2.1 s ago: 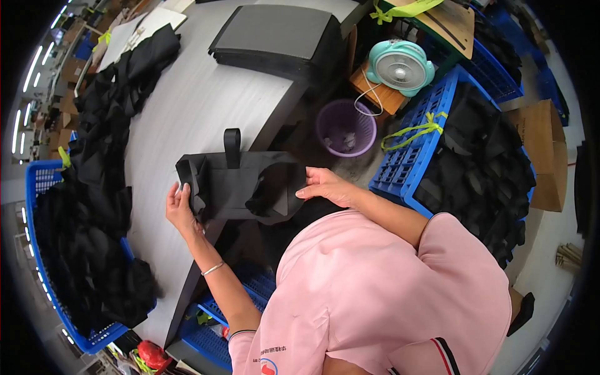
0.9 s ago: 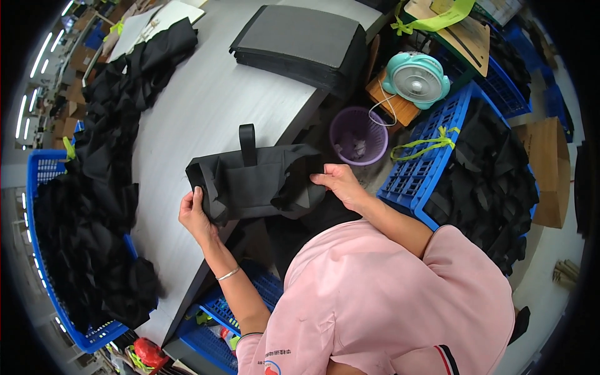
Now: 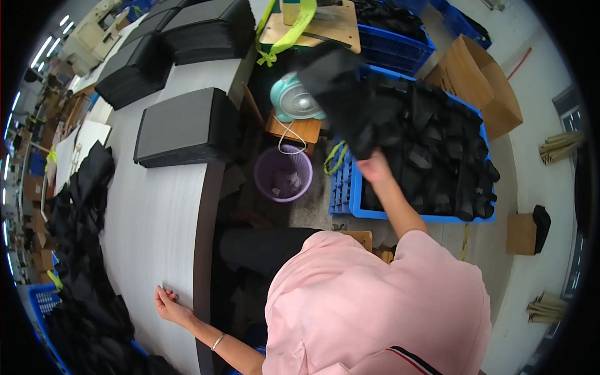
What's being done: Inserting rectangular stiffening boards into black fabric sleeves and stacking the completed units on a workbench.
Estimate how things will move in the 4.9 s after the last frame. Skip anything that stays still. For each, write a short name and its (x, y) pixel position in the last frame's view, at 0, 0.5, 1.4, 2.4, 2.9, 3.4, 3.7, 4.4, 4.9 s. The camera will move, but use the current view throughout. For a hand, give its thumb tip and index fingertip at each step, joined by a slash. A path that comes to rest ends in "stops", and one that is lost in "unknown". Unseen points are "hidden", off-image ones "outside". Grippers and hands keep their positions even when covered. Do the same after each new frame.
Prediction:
black fabric sleeve with strap loop: hidden hidden (155, 252) (193, 242) (204, 231) (153, 289) (201, 275) (216, 291) (255, 262)
left hand: (159, 288)/(160, 287) (165, 278)/(167, 276) (190, 272)/(172, 265) (273, 255)/(266, 244) (208, 249)/(211, 245) (113, 295)/(122, 290) (181, 262)/(173, 258) (162, 290)/(176, 282) (226, 241)/(228, 220)
right hand: (368, 143)/(362, 134) (318, 153)/(319, 141) (199, 253)/(178, 244) (170, 232)/(161, 229) (188, 240)/(180, 241) (207, 266)/(199, 265) (186, 247)/(165, 226) (208, 257)/(213, 264) (205, 305)/(218, 303)

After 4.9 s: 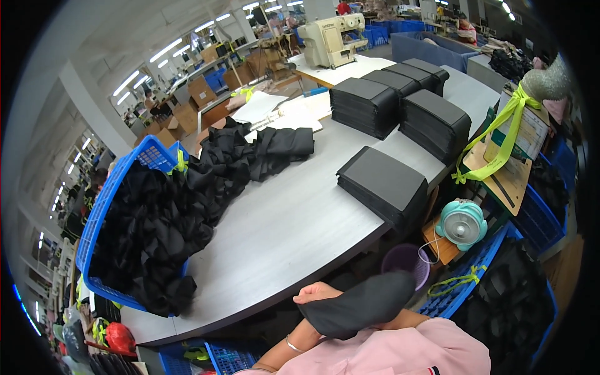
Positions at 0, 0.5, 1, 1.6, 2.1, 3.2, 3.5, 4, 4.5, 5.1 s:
black fabric sleeve with strap loop: (361, 304) (306, 281) (309, 298) (313, 293) (297, 288) (283, 281) (296, 242) (302, 231) (306, 238) (303, 230)
left hand: (360, 277)/(369, 266) (306, 251)/(305, 239) (327, 277)/(319, 267) (328, 281)/(333, 273) (327, 277)/(321, 263) (306, 284)/(306, 280) (306, 278)/(307, 267) (291, 257)/(297, 249) (301, 254)/(301, 245) (307, 258)/(296, 252)
right hand: (296, 298)/(303, 305) (345, 266)/(338, 269) (336, 272)/(337, 253) (334, 247)/(326, 249) (331, 271)/(325, 255) (328, 274)/(331, 273) (323, 201)/(320, 199) (318, 259)/(314, 251) (336, 247)/(331, 242) (326, 249)/(331, 240)

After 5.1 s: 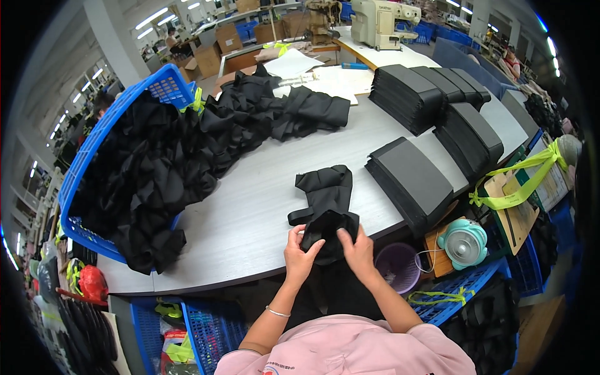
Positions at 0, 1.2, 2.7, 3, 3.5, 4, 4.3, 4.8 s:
black fabric sleeve with strap loop: (328, 208) (330, 215) (310, 195) (310, 195) (310, 195) (316, 193) (333, 207) (332, 209)
gray rectangular stiffening board: (414, 175) (414, 175) (334, 236) (324, 245) (324, 261) (346, 258) (344, 263) (342, 271)
left hand: (321, 238)/(309, 228) (331, 233)/(324, 219) (342, 266)/(351, 232) (329, 256)/(337, 241) (327, 262)/(327, 249) (312, 229)/(320, 206) (351, 255)/(368, 245) (346, 263)/(356, 257)
right hand: (342, 232)/(348, 224) (331, 184)/(325, 166) (353, 268)/(351, 264) (338, 284)/(351, 262) (348, 287)/(349, 272) (361, 280)/(365, 258) (355, 263)/(351, 249) (342, 261)/(346, 257)

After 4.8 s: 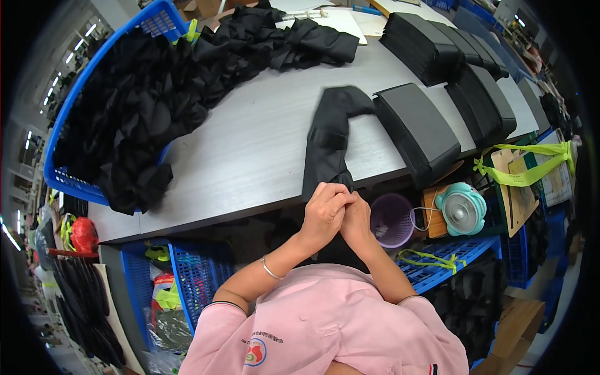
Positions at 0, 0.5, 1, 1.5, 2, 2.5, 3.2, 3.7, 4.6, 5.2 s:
black fabric sleeve with strap loop: (329, 142) (326, 151) (337, 159) (339, 163) (340, 168) (334, 174) (338, 174) (339, 165) (328, 141) (317, 152)
gray rectangular stiffening board: (335, 214) (332, 223) (349, 218) hidden hidden hidden hidden hidden hidden hidden
left hand: (340, 204)/(351, 199) (312, 211)/(295, 178) (327, 205)/(339, 178) (327, 215)/(340, 192) (329, 215)/(336, 201) (328, 219)/(342, 201) (321, 224)/(336, 200) (323, 224)/(322, 191) (319, 208)/(328, 212) (327, 215)/(333, 221)
right hand: (336, 202)/(341, 199) (337, 188)/(334, 181) (355, 185)/(348, 174) (361, 186)/(348, 176) (360, 187)/(349, 178) (361, 194)/(345, 187) (356, 192)/(344, 182) (351, 183)/(342, 172) (313, 207)/(311, 191) (309, 191)/(315, 189)

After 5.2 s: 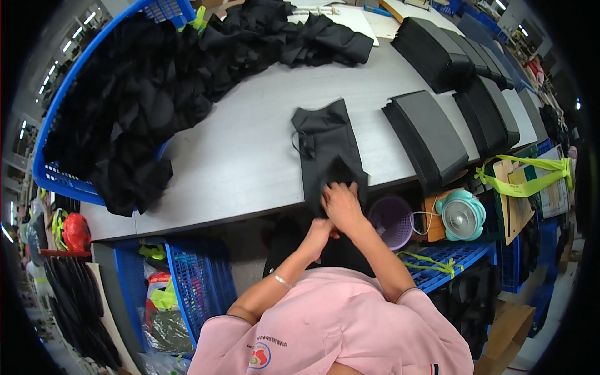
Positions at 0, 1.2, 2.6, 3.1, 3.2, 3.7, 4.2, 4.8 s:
black fabric sleeve with strap loop: (329, 155) (343, 218) (330, 200) (321, 200) (318, 200) (331, 198) (422, 256) outside
left hand: (334, 219)/(340, 226) (322, 210)/(327, 204) (334, 206)/(340, 191) (332, 201)/(341, 177) (329, 197)/(336, 173) (359, 260)/(372, 254) outside/(487, 373) (487, 355)/(487, 356)
right hand: (318, 195)/(324, 192) (356, 213)/(353, 202) (347, 197)/(353, 198) (337, 215)/(333, 219) (347, 221)/(342, 226) (348, 216)/(342, 207) (428, 279)/(427, 270) outside

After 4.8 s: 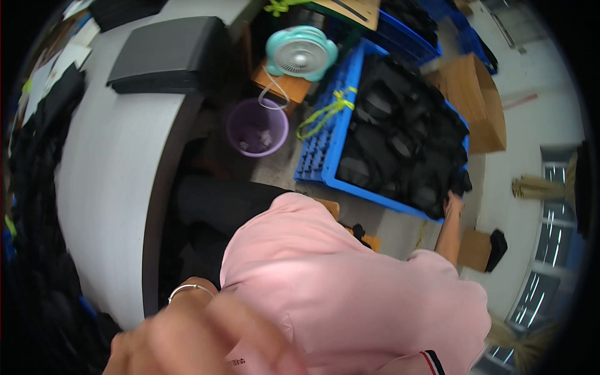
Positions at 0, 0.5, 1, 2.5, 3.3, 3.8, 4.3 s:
heap of black fabric sleeves: (37, 272) (37, 272) (37, 272) (52, 333) (57, 284) (67, 317) (88, 288)
right hand: (449, 188)/(450, 189) (366, 110)/(367, 100) (151, 159)/(145, 157) (139, 142)/(136, 141) (137, 146)/(133, 145) (136, 211)/(109, 198) (135, 207)/(111, 193)

